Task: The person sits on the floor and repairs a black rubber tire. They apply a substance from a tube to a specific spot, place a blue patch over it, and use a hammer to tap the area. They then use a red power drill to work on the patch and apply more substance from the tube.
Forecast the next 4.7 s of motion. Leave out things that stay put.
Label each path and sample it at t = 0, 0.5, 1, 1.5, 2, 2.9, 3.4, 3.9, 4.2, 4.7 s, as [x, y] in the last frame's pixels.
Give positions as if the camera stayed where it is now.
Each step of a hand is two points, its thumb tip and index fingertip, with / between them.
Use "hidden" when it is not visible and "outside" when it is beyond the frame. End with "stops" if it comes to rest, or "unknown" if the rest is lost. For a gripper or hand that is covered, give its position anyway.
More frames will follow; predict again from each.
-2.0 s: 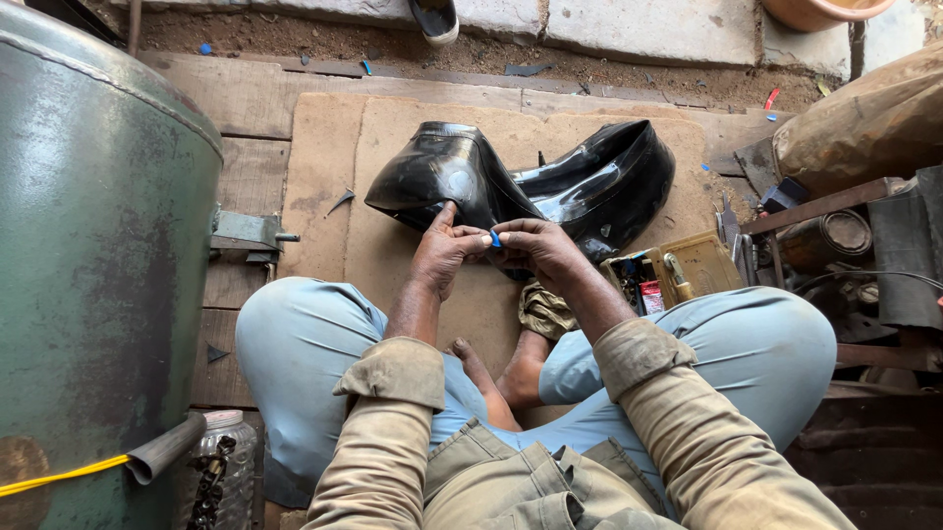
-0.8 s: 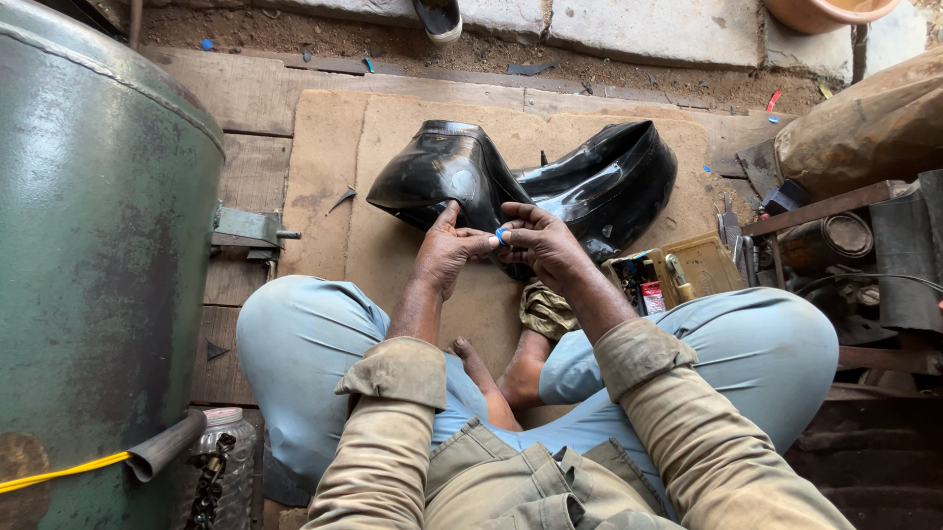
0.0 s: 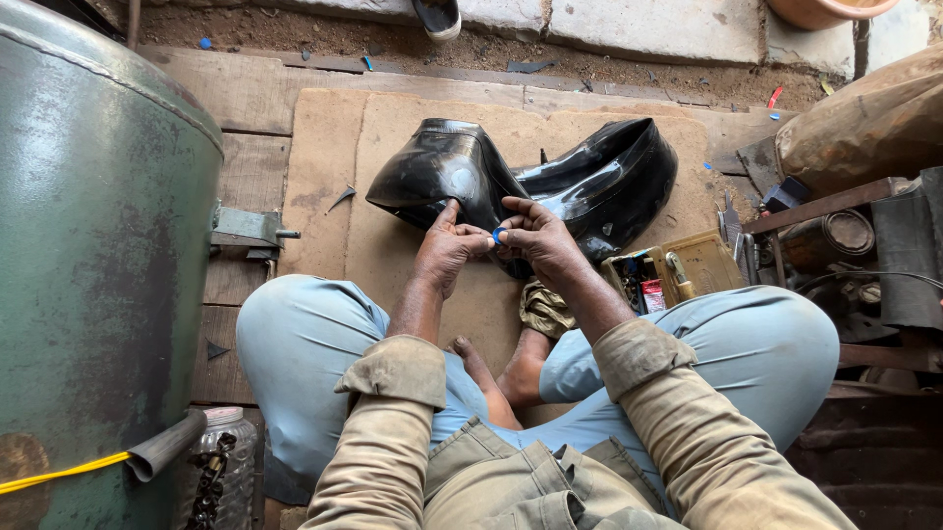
black rubber inner tube: [523, 185] [521, 186] [519, 189] [519, 192] [522, 189] [532, 189] [536, 197] [541, 179] stops
small rubber repair patch: [495, 236] [489, 237] [485, 240] [481, 244] [483, 243] hidden hidden [409, 203] [408, 196] [409, 192]
blue patch backing film: [497, 236] [490, 237] [487, 240] [490, 239] [493, 238] [488, 234] [511, 154] [502, 130] [512, 123] [514, 121]
left hand: [488, 243]/[452, 204] [483, 242]/[450, 204] [477, 245]/[447, 207] [479, 249]/[447, 209] [475, 251]/[444, 209] [422, 201]/[430, 195] [412, 205]/[423, 197] [414, 186]/[426, 182] stops
right hand: [502, 232]/[505, 202] [500, 233]/[493, 235] [501, 233]/[492, 235] [488, 242]/[487, 242] [500, 230]/[500, 234] [494, 237]/[489, 231] [514, 156]/[518, 161] [502, 131]/[511, 137] [512, 126]/[519, 134] [514, 125]/[521, 131]

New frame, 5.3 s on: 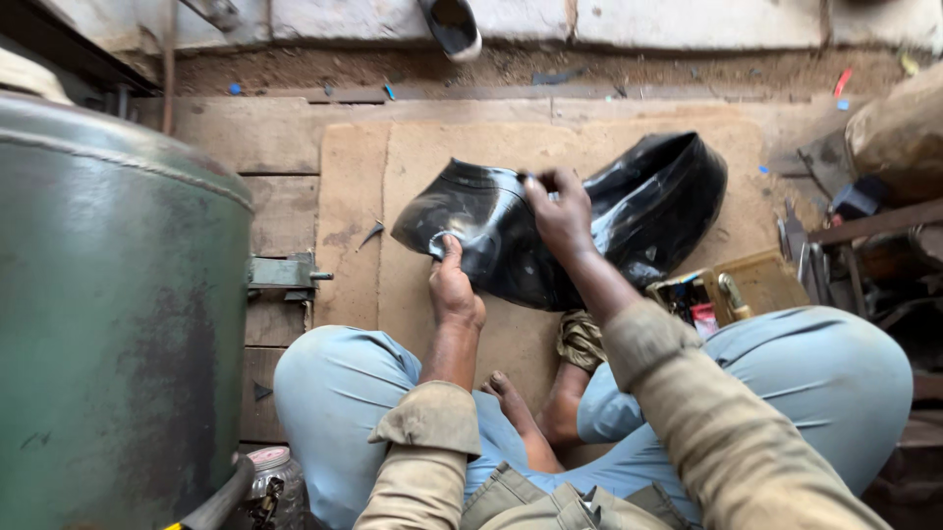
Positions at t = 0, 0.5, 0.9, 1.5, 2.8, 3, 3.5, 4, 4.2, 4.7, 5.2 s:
small rubber repair patch: [443, 243] [454, 244] [454, 244] [455, 245] [455, 246] [454, 246] [457, 250] hidden hidden hidden [494, 309]
blue patch backing film: [523, 177] [505, 237] [500, 243] [498, 243] [497, 243] [498, 242] [557, 224] [592, 125] stops
right hand: [532, 183]/[538, 183] [509, 244]/[510, 239] [503, 251]/[502, 245] [498, 252]/[499, 247] [498, 257]/[499, 249] [501, 252]/[502, 246] [553, 224]/[552, 213] [542, 268]/[554, 231] [530, 299]/[547, 237] [561, 309]/[532, 285] [546, 307]/[537, 294]

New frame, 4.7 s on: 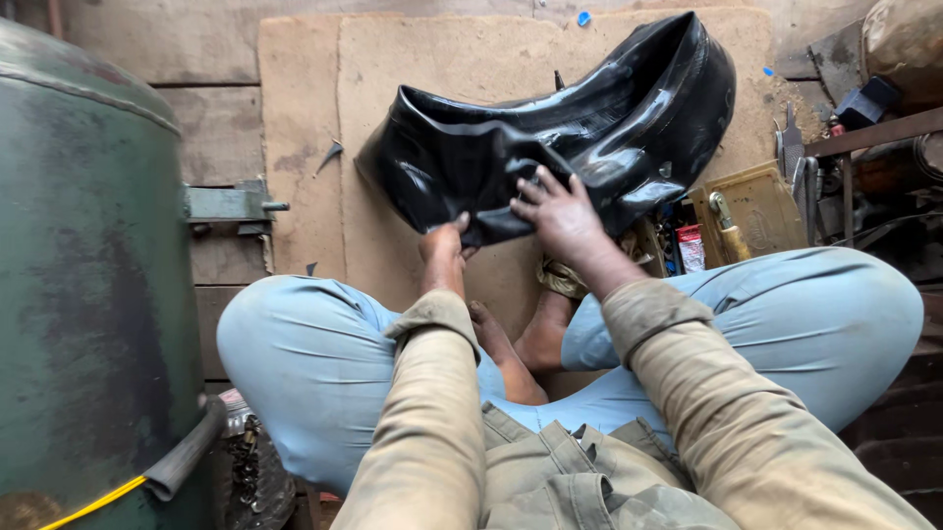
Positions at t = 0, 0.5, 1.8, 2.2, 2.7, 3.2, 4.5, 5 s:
black rubber inner tube: [553, 140] [562, 140] [530, 139] [524, 138] [528, 140] [526, 142] [527, 153] [530, 143]
wooden-handled patch roller: [728, 227] [728, 227] [699, 151] [487, 209] [470, 215] [479, 228] [489, 229] [483, 217]
left hand: [464, 214]/[451, 220] [482, 243]/[449, 209] [484, 220]/[434, 205] [489, 222]/[435, 207] [480, 223]/[436, 205] [478, 225]/[441, 211] [483, 226]/[444, 211] [481, 219]/[443, 204]
right hand: [543, 227]/[514, 202] [528, 226]/[518, 214] [696, 164]/[732, 160] [504, 226]/[511, 225] [480, 226]/[491, 227] [486, 233]/[499, 233] [492, 234]/[503, 232] [488, 226]/[501, 227]

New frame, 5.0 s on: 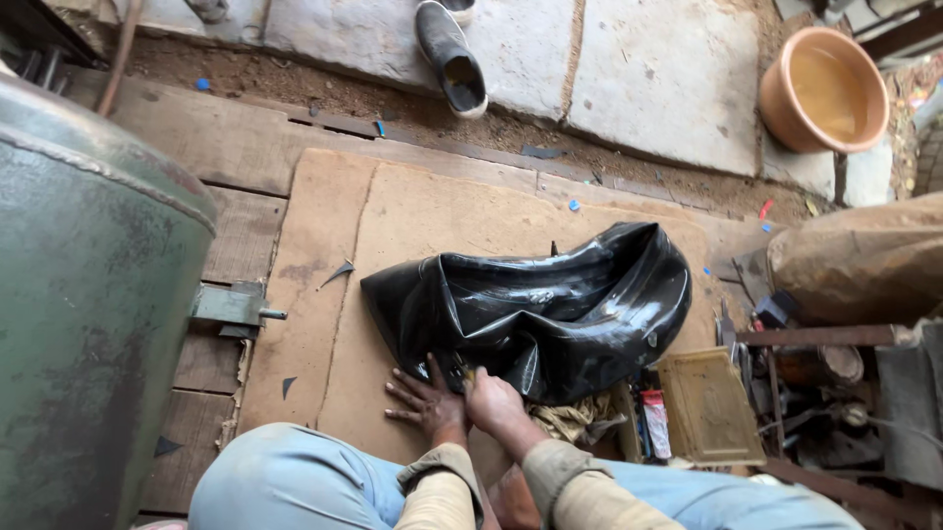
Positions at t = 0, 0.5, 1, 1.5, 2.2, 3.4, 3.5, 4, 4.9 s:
black rubber inner tube: [528, 312] [521, 313] [521, 312] [518, 307] [523, 315] [523, 303] [523, 302] [525, 324] [506, 317]
wooden-handled patch roller: [469, 378] [470, 390] [465, 375] [466, 386] [463, 395] [632, 433] stops
left hand: [462, 375]/[425, 349] [456, 380]/[415, 354] [460, 380]/[417, 348] [459, 381]/[413, 351] [457, 391]/[412, 358] [478, 375]/[416, 338] [478, 376]/[415, 340] [475, 400]/[412, 361] [446, 399]/[396, 368]
right hand: [470, 387]/[480, 388] [466, 390]/[481, 392] [465, 383]/[478, 382] [463, 396]/[474, 381] [462, 401]/[473, 396] [775, 405]/[773, 412] [771, 452]/[763, 459] [737, 514]/[745, 529] [754, 391]/[722, 409]

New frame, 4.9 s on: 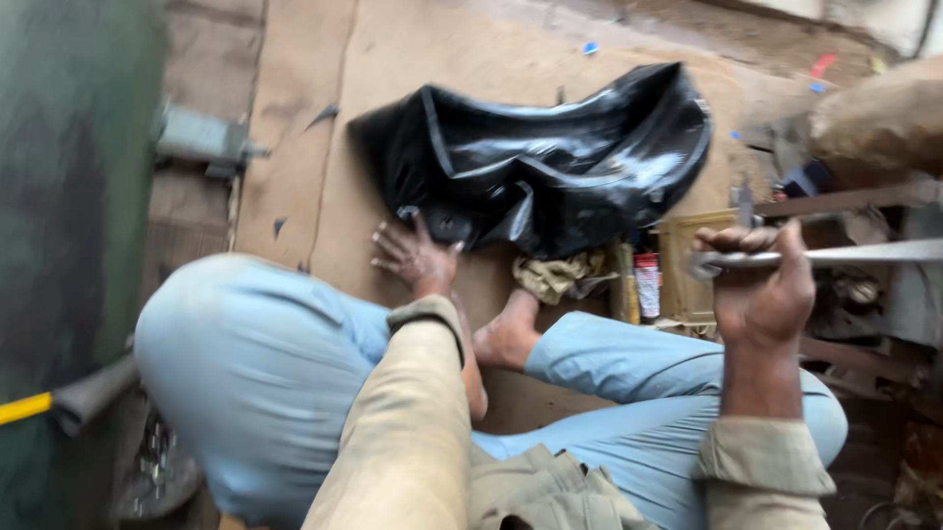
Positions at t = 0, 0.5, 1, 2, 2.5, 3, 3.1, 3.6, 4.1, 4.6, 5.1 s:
black rubber inner tube: [530, 162] [530, 161] [532, 155] [533, 147] [533, 151] [537, 156] [535, 144] [542, 160] [544, 166] [577, 171] [650, 139]
steel tire lever: [810, 258] [577, 231] [541, 227] [526, 211] [531, 205] [509, 214] [508, 209] [516, 200] [661, 283] [845, 404] [845, 404]
crumpled khaki rag: [557, 275] [557, 275] [557, 275] [557, 275] [557, 275] [557, 275] [557, 275] [557, 275] [557, 275] [573, 291] [627, 329]
left hand: [462, 242]/[412, 207] [466, 235]/[414, 203] [478, 232]/[421, 199] [481, 228]/[421, 198] [478, 229]/[418, 195] [479, 225]/[420, 195] [480, 225]/[421, 194] [482, 233]/[419, 198] [477, 232]/[427, 200] [526, 246]/[523, 233] [590, 78]/[583, 79]
right hand: [795, 227]/[753, 243] [552, 198]/[540, 225] [491, 215]/[495, 213] [487, 190]/[480, 189] [483, 185]/[477, 185] [467, 198]/[464, 198] [471, 193]/[465, 190] [477, 190]/[472, 196] [631, 272]/[626, 285] [579, 308]/[591, 288] [616, 261]/[614, 262]

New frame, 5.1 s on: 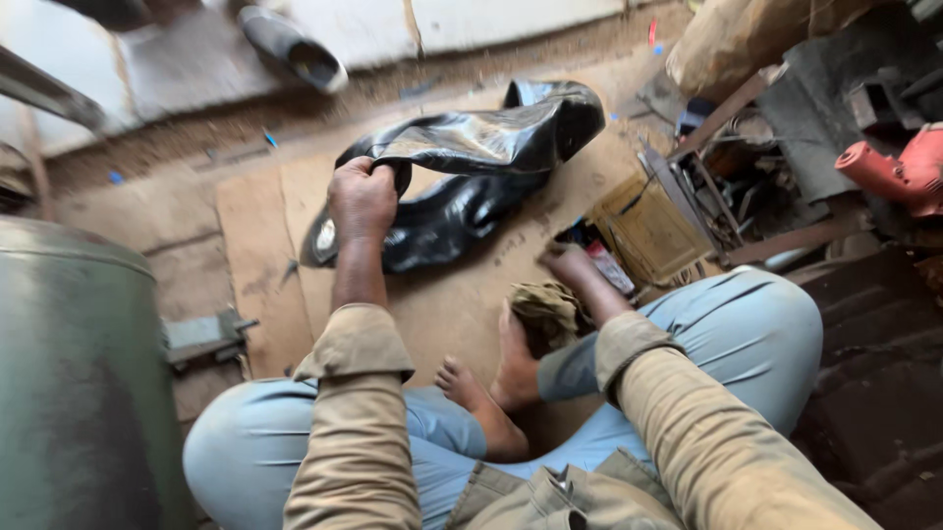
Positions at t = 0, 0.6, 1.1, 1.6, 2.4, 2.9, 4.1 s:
black rubber inner tube: [457, 174] [460, 186] [445, 196] [420, 100] [424, 226] [418, 229] [388, 255]
left hand: [386, 168]/[389, 170] [349, 239]/[345, 241] [300, 258]/[292, 256] outside [323, 336]/[357, 320] [312, 292]/[337, 274] [361, 327]/[387, 308]
right hand: [539, 259]/[545, 260] [514, 147]/[515, 115] [510, 169]/[498, 155] [511, 104]/[503, 109] [543, 194]/[525, 201] [531, 238]/[574, 227] [393, 340]/[392, 327]

